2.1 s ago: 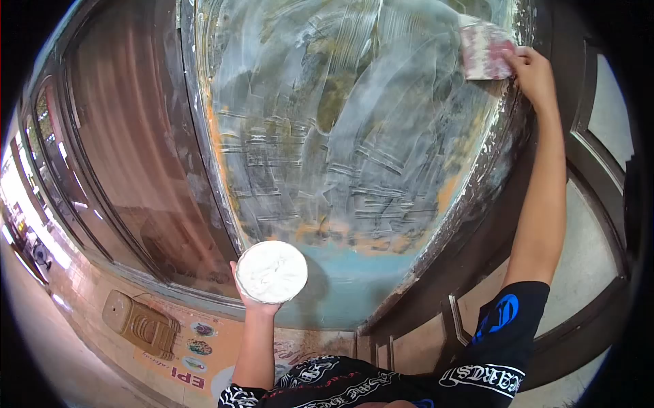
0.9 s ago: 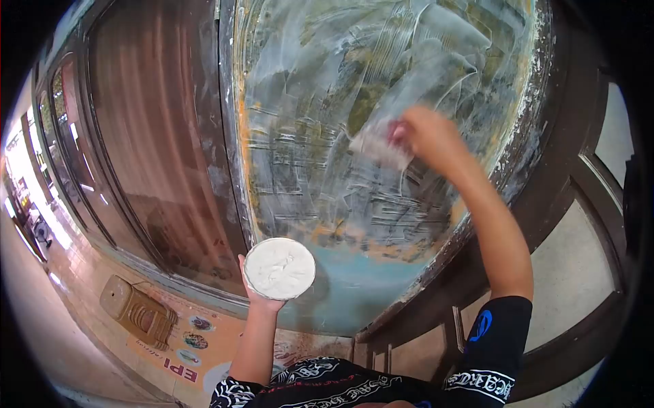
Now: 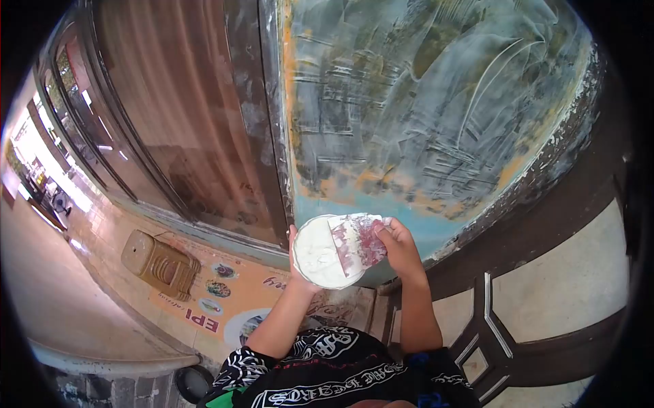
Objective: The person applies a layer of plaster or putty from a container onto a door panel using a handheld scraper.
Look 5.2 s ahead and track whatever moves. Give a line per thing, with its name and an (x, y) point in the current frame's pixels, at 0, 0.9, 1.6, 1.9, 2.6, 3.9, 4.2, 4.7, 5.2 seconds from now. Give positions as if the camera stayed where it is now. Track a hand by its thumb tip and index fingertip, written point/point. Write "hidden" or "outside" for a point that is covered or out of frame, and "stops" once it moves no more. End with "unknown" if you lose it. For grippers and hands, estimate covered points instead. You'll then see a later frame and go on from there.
round tub of white putty: (323, 253) (315, 266) (315, 262) (314, 260) (324, 252) (350, 202) (348, 205) (344, 210) (338, 211)
red putty-stained scraper: (359, 243) (347, 260) (346, 255) (352, 247) (358, 227) (431, 54) (427, 67) (430, 94) (422, 103)
left hand: (291, 226)/(336, 219) (288, 235)/(332, 233) (287, 231)/(333, 228) (286, 229)/(332, 225) (292, 222)/(338, 216) (304, 178)/(352, 171) (302, 182)/(348, 171) (295, 190)/(341, 178) (290, 195)/(331, 181)
right hand: (378, 226)/(372, 222) (365, 241)/(359, 241) (364, 234)/(358, 233) (370, 228)/(363, 227) (381, 206)/(373, 208) (449, 39)/(456, 36) (448, 51)/(451, 47) (449, 81)/(454, 75) (437, 94)/(441, 92)

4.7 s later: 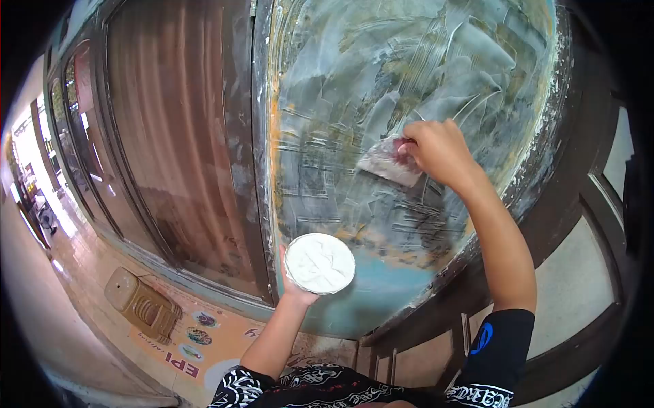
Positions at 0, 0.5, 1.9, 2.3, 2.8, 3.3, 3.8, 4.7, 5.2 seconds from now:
red putty-stained scraper: (392, 160) (385, 169) (421, 149) (442, 118) (389, 178) (384, 166) (388, 155) (441, 104) (406, 205)
left hand: (277, 246)/(317, 236) (272, 250)/(309, 238) (268, 255)/(306, 243) (277, 253)/(313, 241) unknown
right hand: (409, 147)/(413, 141) (398, 159)/(402, 157) (444, 146)/(445, 144) (466, 111)/(468, 111) (409, 172)/(411, 171) (398, 159)/(398, 156) (405, 144)/(405, 138) (472, 92)/(473, 89) (422, 200)/(425, 196)

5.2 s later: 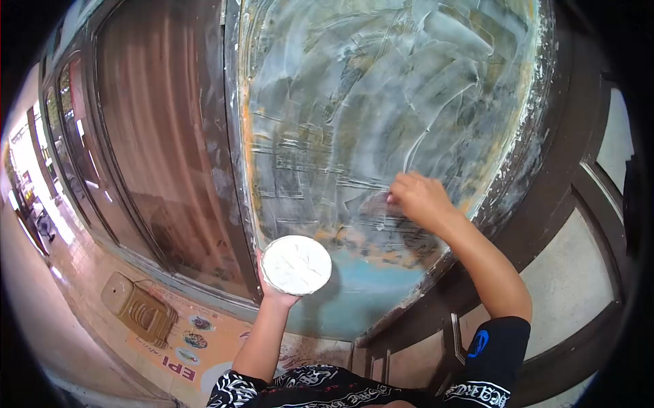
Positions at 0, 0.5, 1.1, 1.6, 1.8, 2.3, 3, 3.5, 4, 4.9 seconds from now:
round tub of white putty: (296, 265) (297, 268) (299, 266) (296, 264) (292, 265) (284, 267) (226, 262) (232, 267) (234, 266) (251, 265)
red putty-stained scraper: (380, 203) (416, 175) (480, 131) (523, 70) (459, 110) (506, 40) (499, 60) (370, 98) (361, 192) (454, 108)
left hand: (258, 250)/(293, 239) (260, 252)/(294, 241) (261, 251)/(295, 240) (256, 249)/(290, 237) (253, 250)/(286, 238) (244, 254)/(279, 241) (186, 259)/(213, 237) (193, 263)/(220, 242) (195, 262)/(224, 242) (210, 260)/(238, 240)
right hand: (398, 197)/(401, 193) (441, 164)/(440, 163) (501, 128)/(502, 125) (540, 74)/(541, 76) (483, 103)/(480, 98) (520, 43)/(524, 55) (516, 63)/(516, 69) (395, 83)/(394, 82) (377, 178)/(377, 176) (476, 98)/(477, 96)

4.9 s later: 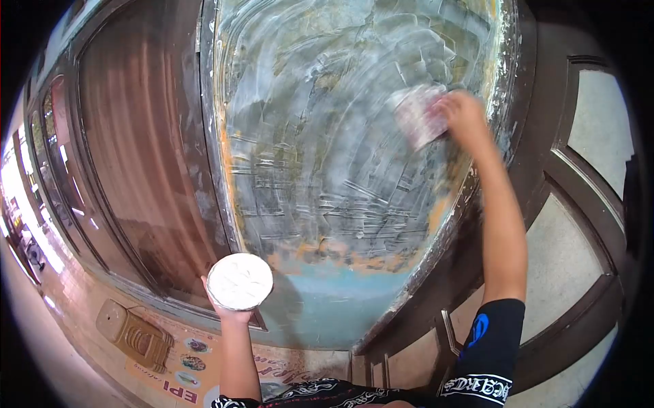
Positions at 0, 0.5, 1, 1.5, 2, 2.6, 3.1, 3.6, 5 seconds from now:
round tub of white putty: (240, 282) (240, 282) (236, 287) (245, 283) (275, 306) (263, 333) (264, 339) (255, 329) (246, 316)
red putty-stained scraper: (420, 114) (361, 225) (447, 125) (478, 88) (327, 300) (296, 304) (310, 302) (313, 300) (270, 302)
left hand: (201, 280)/(225, 259) (204, 279)/(229, 261) (200, 283)/(225, 264) (206, 277)/(233, 259) (238, 287)/(271, 278) (228, 311)/(263, 306) (233, 315)/(268, 313) (222, 307)/(253, 301) (218, 295)/(252, 286)
right hand: (441, 102)/(441, 100) (374, 215)/(378, 212) (470, 126)/(472, 128) (498, 83)/(501, 86) (338, 281)/(332, 276) (306, 292)/(300, 293) (322, 298)/(318, 298) (326, 296)/(321, 295) (278, 288)/(275, 280)

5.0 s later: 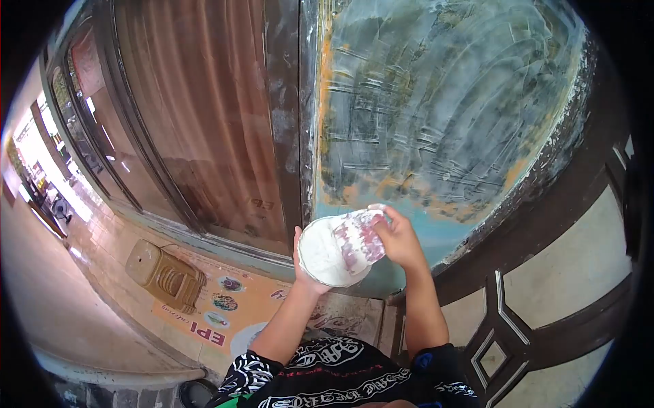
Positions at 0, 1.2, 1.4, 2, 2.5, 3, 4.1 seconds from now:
round tub of white putty: (328, 253) (336, 257) (336, 256) (337, 253) (346, 248) (359, 235) (351, 187)
red putty-stained scraper: (359, 238) (371, 242) (371, 243) (375, 236) (384, 225) (389, 191) outside
left hand: (297, 227)/(339, 219) (302, 230)/(347, 223) (301, 230)/(348, 223) (304, 228)/(350, 220) (309, 222)/(355, 213) (318, 210)/(361, 200) (302, 174)/(343, 155)
right hand: (371, 222)/(366, 212) (383, 219)/(375, 212) (383, 222)/(375, 214) (390, 214)/(381, 206) (400, 204)/(393, 192) (405, 180)/(406, 180) outside

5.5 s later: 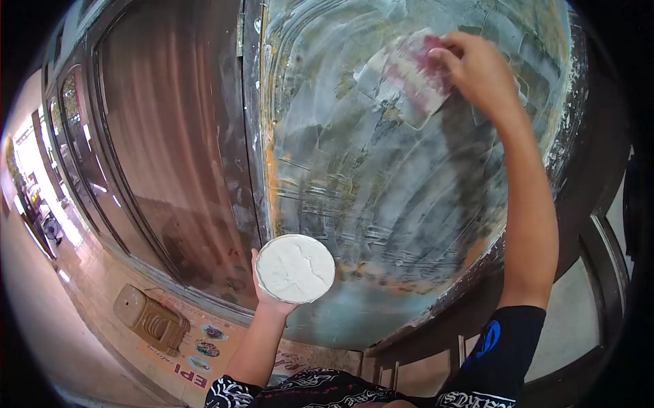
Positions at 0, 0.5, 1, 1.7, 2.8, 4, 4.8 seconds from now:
round tub of white putty: hidden (295, 267) (294, 269) (286, 273) (278, 273) (264, 275) (280, 279)
red putty-stained scraper: (407, 75) (380, 94) (371, 116) (449, 24) (474, 33) (468, 89) (399, 221)
right hand: (437, 53)/(447, 50) (409, 66)/(418, 66) (396, 94)/(402, 86) (468, 13)/(476, 17) (495, 28)/(497, 34) (491, 83)/(495, 79) (421, 214)/(425, 209)

